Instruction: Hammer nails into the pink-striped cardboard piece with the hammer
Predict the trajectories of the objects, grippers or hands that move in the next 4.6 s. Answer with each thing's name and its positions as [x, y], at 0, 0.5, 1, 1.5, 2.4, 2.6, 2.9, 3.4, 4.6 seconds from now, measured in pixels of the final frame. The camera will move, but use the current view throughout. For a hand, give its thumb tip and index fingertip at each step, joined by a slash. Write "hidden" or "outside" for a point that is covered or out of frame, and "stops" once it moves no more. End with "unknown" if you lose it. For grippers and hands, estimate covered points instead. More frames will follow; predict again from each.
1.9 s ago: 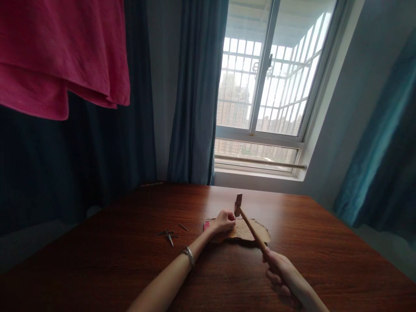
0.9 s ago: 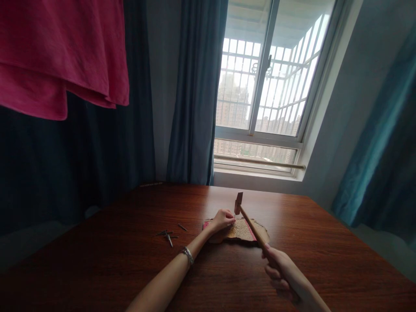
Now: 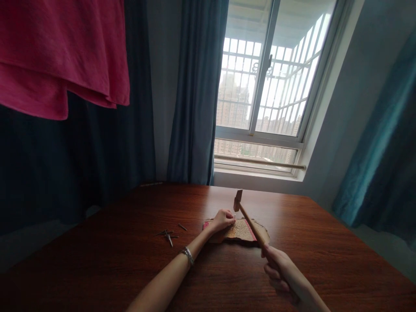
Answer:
wooden-handled hammer: [252, 227] [252, 227] [257, 228] [275, 231] [294, 247] [294, 248] [294, 248] [295, 253] [295, 253]
left hand: [235, 221]/[233, 225] [235, 221]/[234, 225] [235, 222]/[234, 225] [234, 213]/[235, 218] [226, 205]/[232, 214] [226, 206]/[232, 214] [226, 206]/[232, 214] [227, 206]/[232, 214] [225, 206]/[225, 211]
right hand: [264, 243]/[264, 257] [263, 244]/[262, 257] [268, 243]/[265, 257] [280, 251]/[285, 258] [305, 269]/[305, 269] [306, 272]/[307, 270] [307, 276]/[307, 274] [285, 255]/[287, 243] [248, 236]/[245, 226]

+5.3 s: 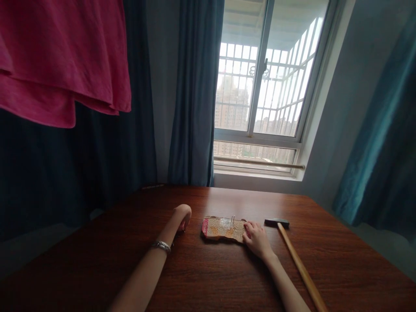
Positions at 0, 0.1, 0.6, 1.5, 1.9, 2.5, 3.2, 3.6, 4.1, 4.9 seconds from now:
metal nail: hidden hidden hidden [243, 213] [243, 214] [247, 215] [236, 219] stops
left hand: [201, 215]/[196, 216] [199, 217]/[194, 218] [199, 215]/[195, 214] [242, 217]/[241, 220] [242, 219]/[242, 222] [235, 209]/[235, 210] [230, 223]/[236, 212] [228, 223]/[236, 214] [228, 223]/[236, 216] [236, 218]/[236, 217]
right hand: [246, 233]/[243, 225] [246, 233]/[243, 225] [246, 232]/[243, 225] [244, 221]/[239, 220] [245, 221]/[242, 218] [248, 215]/[245, 215] [237, 217]/[235, 218] [236, 219]/[234, 219] stops

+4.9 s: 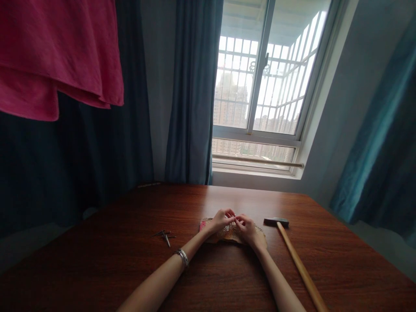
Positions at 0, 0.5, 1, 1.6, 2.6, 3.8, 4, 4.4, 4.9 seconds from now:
wooden-handled hammer: [291, 250] [291, 250] [291, 250] [291, 250] [291, 250] [256, 232] [255, 231] [253, 234] [254, 230]
right hand: [236, 219]/[232, 221] [236, 220]/[233, 221] [236, 220]/[232, 221] [247, 215]/[244, 212] [299, 271]/[304, 279] [267, 253]/[261, 242] [267, 253]/[261, 243] [266, 253]/[259, 244] [265, 253]/[258, 243]

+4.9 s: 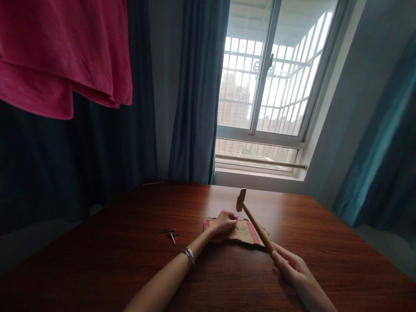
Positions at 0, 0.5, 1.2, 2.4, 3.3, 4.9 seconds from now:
wooden-handled hammer: [259, 230] [258, 236] [258, 236] [257, 235] [255, 237] hidden
left hand: [235, 222]/[237, 224] [235, 222]/[237, 224] [236, 223]/[237, 224] [235, 223]/[237, 223] [238, 223]/[237, 225] [228, 215]/[234, 214]

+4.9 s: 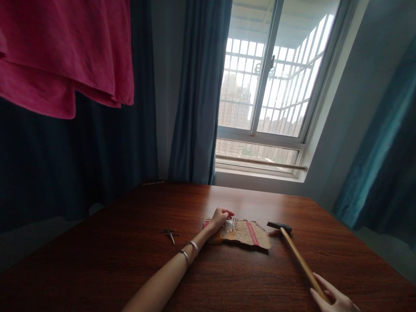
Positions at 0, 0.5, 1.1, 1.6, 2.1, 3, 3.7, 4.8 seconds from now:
metal nail: [172, 237] [172, 237] [172, 237] [172, 237] [172, 237] [172, 237] [174, 227] [227, 232]
left hand: [228, 215]/[234, 215] [228, 215]/[234, 215] [228, 215]/[234, 215] [228, 215]/[234, 215] [226, 210]/[231, 210] [173, 236]/[166, 241] [175, 229]/[168, 231] [228, 235]/[227, 239]

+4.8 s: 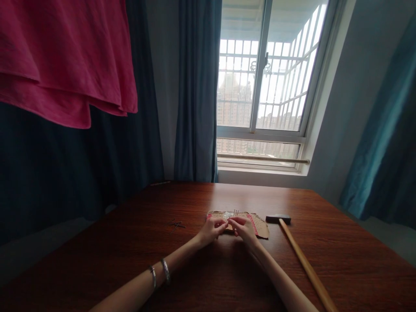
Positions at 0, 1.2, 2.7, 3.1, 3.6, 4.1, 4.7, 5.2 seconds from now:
metal nail: [228, 222] [239, 213] stops
left hand: [228, 224]/[228, 228] [232, 212]/[237, 204] [233, 213]/[237, 207] [238, 215]/[240, 210] stops
right hand: [231, 219]/[228, 221] [241, 210]/[238, 210] [241, 211]/[237, 211] [240, 212]/[237, 213] stops

